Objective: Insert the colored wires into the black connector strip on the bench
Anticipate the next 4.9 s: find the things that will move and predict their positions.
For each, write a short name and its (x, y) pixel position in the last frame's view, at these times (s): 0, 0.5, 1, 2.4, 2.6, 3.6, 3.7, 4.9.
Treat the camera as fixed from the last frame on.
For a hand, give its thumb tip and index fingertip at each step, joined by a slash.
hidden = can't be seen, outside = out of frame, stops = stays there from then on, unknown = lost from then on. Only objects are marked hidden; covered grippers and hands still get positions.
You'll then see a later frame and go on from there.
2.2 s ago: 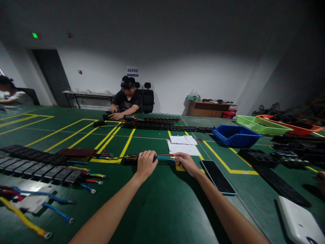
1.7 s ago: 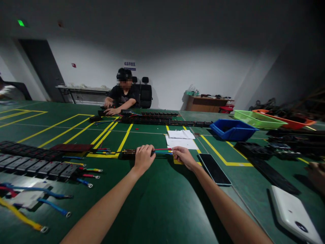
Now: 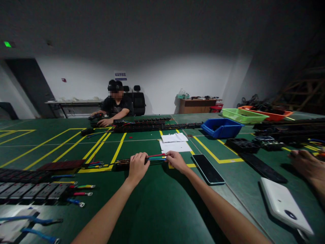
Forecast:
right hand: (167, 158)/(165, 157) (167, 157)/(165, 157) (167, 157)/(165, 156) (166, 151)/(167, 155) (165, 151)/(165, 154) (167, 151)/(166, 154) (167, 152)/(166, 153) (174, 157)/(167, 152)

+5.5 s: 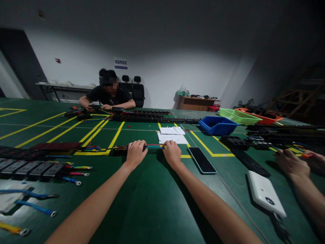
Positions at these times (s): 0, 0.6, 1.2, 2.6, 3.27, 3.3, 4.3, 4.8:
left hand: (146, 148)/(147, 147) (146, 148)/(146, 147) (147, 148)/(147, 148) (151, 148)/(148, 142) (151, 147)/(147, 142) (151, 147)/(147, 142) (151, 148)/(148, 144) (148, 146)/(147, 140)
right hand: (165, 147)/(164, 146) (168, 143)/(167, 143) (162, 144)/(165, 149) (166, 141)/(168, 144) stops

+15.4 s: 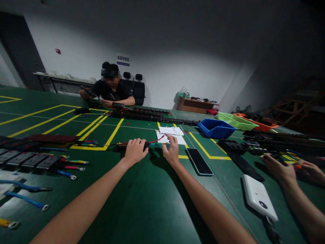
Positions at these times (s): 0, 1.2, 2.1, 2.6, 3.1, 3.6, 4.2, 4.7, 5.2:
right hand: (165, 144)/(165, 134) (167, 141)/(165, 136) (168, 141)/(165, 139) (169, 140)/(165, 142) (169, 142)/(168, 136) (166, 145)/(163, 137) (166, 146)/(163, 137) (164, 147)/(163, 141) (163, 146)/(164, 143)

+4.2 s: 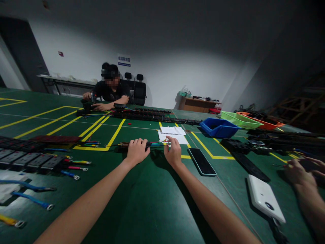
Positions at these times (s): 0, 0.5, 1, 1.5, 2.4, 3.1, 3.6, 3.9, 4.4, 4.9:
right hand: (168, 145)/(165, 137) (166, 147)/(165, 141) (165, 146)/(166, 143) (162, 145)/(165, 140) (168, 138)/(165, 140) (167, 138)/(167, 141) (168, 139)/(168, 142) (168, 140)/(168, 142) (164, 141)/(164, 143) (162, 143)/(163, 145)

